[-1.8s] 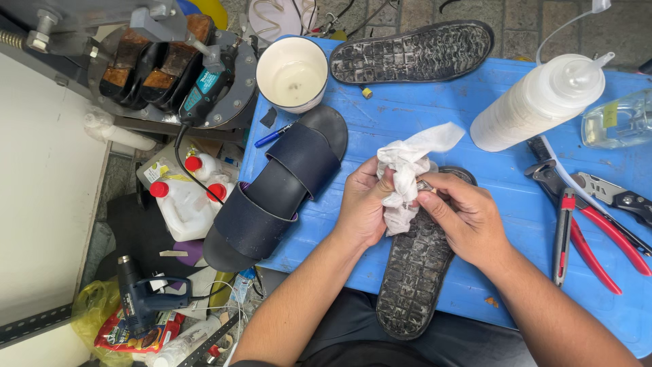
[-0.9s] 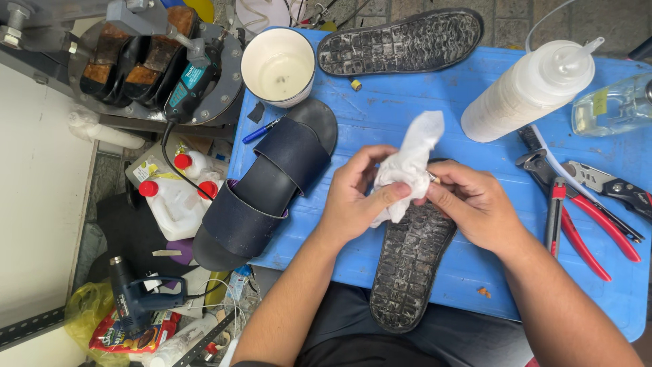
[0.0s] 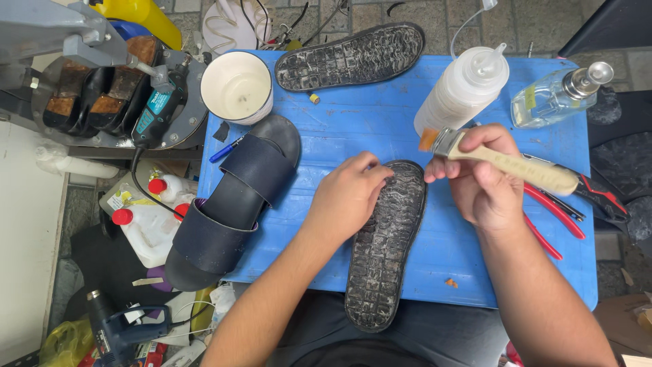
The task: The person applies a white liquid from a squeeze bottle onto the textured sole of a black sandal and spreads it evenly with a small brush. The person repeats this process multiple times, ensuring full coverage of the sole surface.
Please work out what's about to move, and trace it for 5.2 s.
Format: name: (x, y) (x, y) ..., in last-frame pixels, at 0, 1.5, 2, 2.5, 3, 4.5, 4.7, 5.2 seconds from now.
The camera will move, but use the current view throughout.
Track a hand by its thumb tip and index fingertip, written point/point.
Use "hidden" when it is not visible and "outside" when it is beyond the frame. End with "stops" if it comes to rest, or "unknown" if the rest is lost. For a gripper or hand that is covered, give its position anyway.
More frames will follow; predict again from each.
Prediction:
black sandal with textured sole: (385, 246) (368, 233) (373, 226) (362, 197) (358, 201) (366, 195) stops
small wooden-handled brush: (497, 161) (435, 167) (446, 155) (459, 174) (444, 149) (512, 155) (514, 156) (519, 159)
white squeeze bottle: (461, 94) (461, 94) (461, 94) (461, 94) (452, 87) (489, 112) (488, 113) (487, 117)
left hand: (381, 180)/(388, 171) (365, 196)/(362, 139) (359, 159)/(390, 158) (348, 120)/(373, 104) (336, 125)/(363, 91) (336, 121)/(351, 109) (333, 120)/(350, 107) (327, 118)/(345, 106)
right hand: (481, 167)/(467, 153) (416, 180)/(404, 168) (413, 163)/(398, 153) (503, 122)/(435, 131) (477, 95)/(435, 86) (483, 125)/(485, 118) (483, 128)/(487, 120) (484, 131)/(489, 124)

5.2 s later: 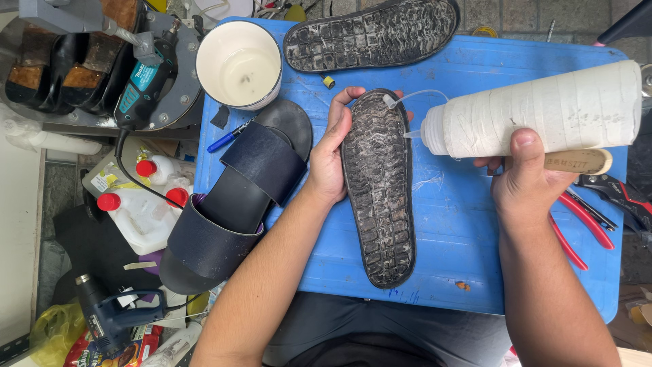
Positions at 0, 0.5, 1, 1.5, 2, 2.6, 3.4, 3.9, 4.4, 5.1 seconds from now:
black sandal with textured sole: (379, 189) (378, 185) (378, 184) (378, 183) (377, 182) (377, 182) (374, 179) (376, 180) (369, 188) (365, 213)
small wooden-handled brush: (560, 161) (568, 168) (567, 176) (572, 187) (578, 200) (596, 215) (601, 165) (580, 181) (493, 154) (457, 151)
white squeeze bottle: (532, 113) (535, 118) (532, 128) (533, 141) (529, 156) (530, 174) (536, 145) (530, 142) (500, 99) (492, 76)
left hand: (345, 108)/(364, 92) (340, 106)/(362, 90) (339, 104)/(362, 89) (340, 105)/(362, 89) (337, 104)/(359, 89) (337, 104)/(359, 89) (334, 103)/(356, 86) (337, 101)/(358, 86) (345, 99)/(368, 76) (378, 125)/(387, 93)
right hand: (526, 129)/(525, 118) (526, 141)/(537, 120) (522, 154)/(534, 127) (516, 169)/(532, 134) (511, 191)/(539, 128) (513, 216)/(544, 135) (544, 180)/(530, 111) (523, 177)/(544, 105) (565, 90)/(497, 93) (496, 99)/(443, 115)

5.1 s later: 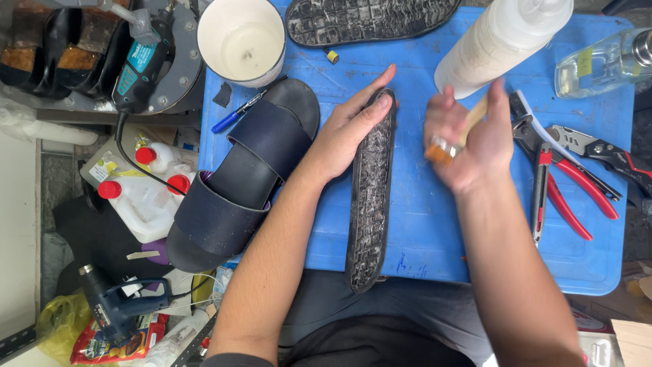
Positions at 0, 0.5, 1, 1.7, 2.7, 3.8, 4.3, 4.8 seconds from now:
black sandal with textured sole: (372, 191) (375, 189) (377, 184) (377, 183) (374, 175) (369, 159) (369, 152) (369, 149)
small wooden-handled brush: (464, 128) (464, 132) (454, 141) (451, 149) (440, 168) (454, 165) (463, 167) (460, 179)
left hand: (386, 100)/(394, 69) (392, 101)/(399, 71) (391, 97)/(397, 70) (391, 99)/(398, 68) (379, 92)/(388, 60) (351, 83)/(366, 48) (348, 82)/(357, 43) (340, 82)/(354, 44)
right hand: (504, 74)/(451, 91) (446, 118)/(461, 123) (432, 121)/(452, 132) (426, 131)/(444, 144) (414, 150)/(435, 158) (425, 154)/(445, 153) (429, 150)/(450, 152) (423, 166)/(442, 167)

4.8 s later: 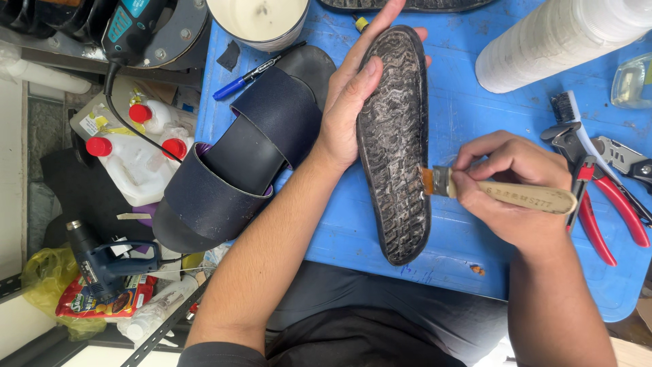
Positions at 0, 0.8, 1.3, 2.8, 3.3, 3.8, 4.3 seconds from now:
black sandal with textured sole: (395, 145) (410, 145) (421, 147) (414, 156) (411, 154) (402, 159) (402, 160)
small wooden-handled brush: (497, 191) (513, 238) (515, 221) (526, 162) (526, 141) (506, 130) (506, 113)
left hand: (372, 61)/(392, 12) (382, 63)/(395, 3) (394, 64)/(397, 4) (394, 67)/(410, 6) (393, 67)/(410, 6) (386, 65)/outside (386, 66)/outside
right hand: (454, 170)/(478, 174) (468, 215)/(489, 218) (479, 202)/(499, 207) (495, 143)/(512, 152) (493, 116)/(513, 125) (471, 101)/(497, 118) (466, 90)/(493, 105)

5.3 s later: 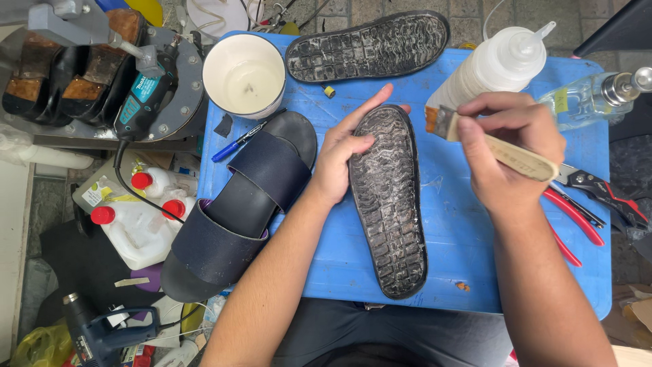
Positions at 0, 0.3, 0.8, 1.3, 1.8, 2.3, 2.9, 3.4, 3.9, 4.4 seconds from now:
black sandal with textured sole: (388, 202) (389, 206) (389, 212) (389, 211) (387, 210) (387, 209) (388, 214) (393, 220) (396, 215) (382, 229)
small wooden-handled brush: (491, 145) (496, 196) (470, 202) (481, 231) (497, 247) (447, 252) (457, 287) (535, 212) (497, 254) (494, 179)
left hand: (367, 141)/(388, 89) (364, 144)/(393, 101) (364, 149)/(398, 109) (364, 148)/(397, 111) (361, 148)/(393, 111) (362, 148)/(385, 112) (361, 146)/(377, 111) (373, 174)/(401, 132) (394, 197)/(388, 116) (392, 212)/(382, 123)
right hand: (464, 118)/(487, 122) (468, 163)/(442, 142) (446, 184)/(417, 157) (451, 212)/(422, 195) (458, 234)/(434, 222) (439, 241)/(399, 208) (454, 279)/(413, 254) (550, 191)/(513, 171) (469, 249)/(483, 232) (465, 173)/(476, 170)

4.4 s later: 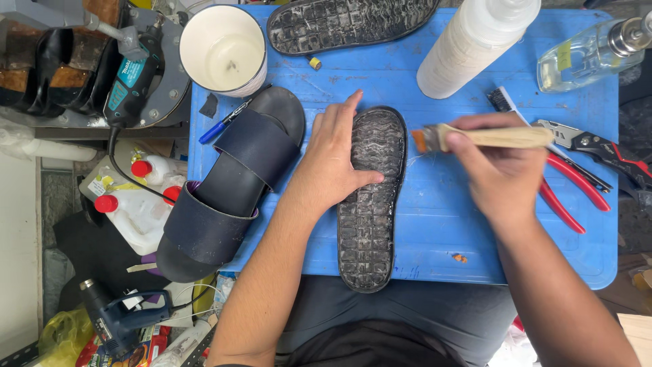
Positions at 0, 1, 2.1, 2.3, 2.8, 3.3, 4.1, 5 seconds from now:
black sandal with textured sole: (371, 200) (372, 195) (393, 201) (391, 206) (391, 213) (395, 208) stops
small wooden-handled brush: (483, 138) (447, 107) (491, 120) (481, 122) (471, 132) (444, 149) (450, 153) (467, 173)
left hand: (381, 183)/(363, 89) (386, 180)/(368, 89) (382, 153)/(363, 92) (370, 143)/(373, 105) (362, 130)/(367, 113) (364, 110)/(365, 109) stops
right hand: (452, 134)/(464, 131) (418, 99)/(430, 104) (477, 112)/(484, 109) (475, 113)/(478, 114) (445, 133)/(461, 125) (416, 153)/(432, 137) (426, 155)/(439, 146) (434, 175)/(449, 165)

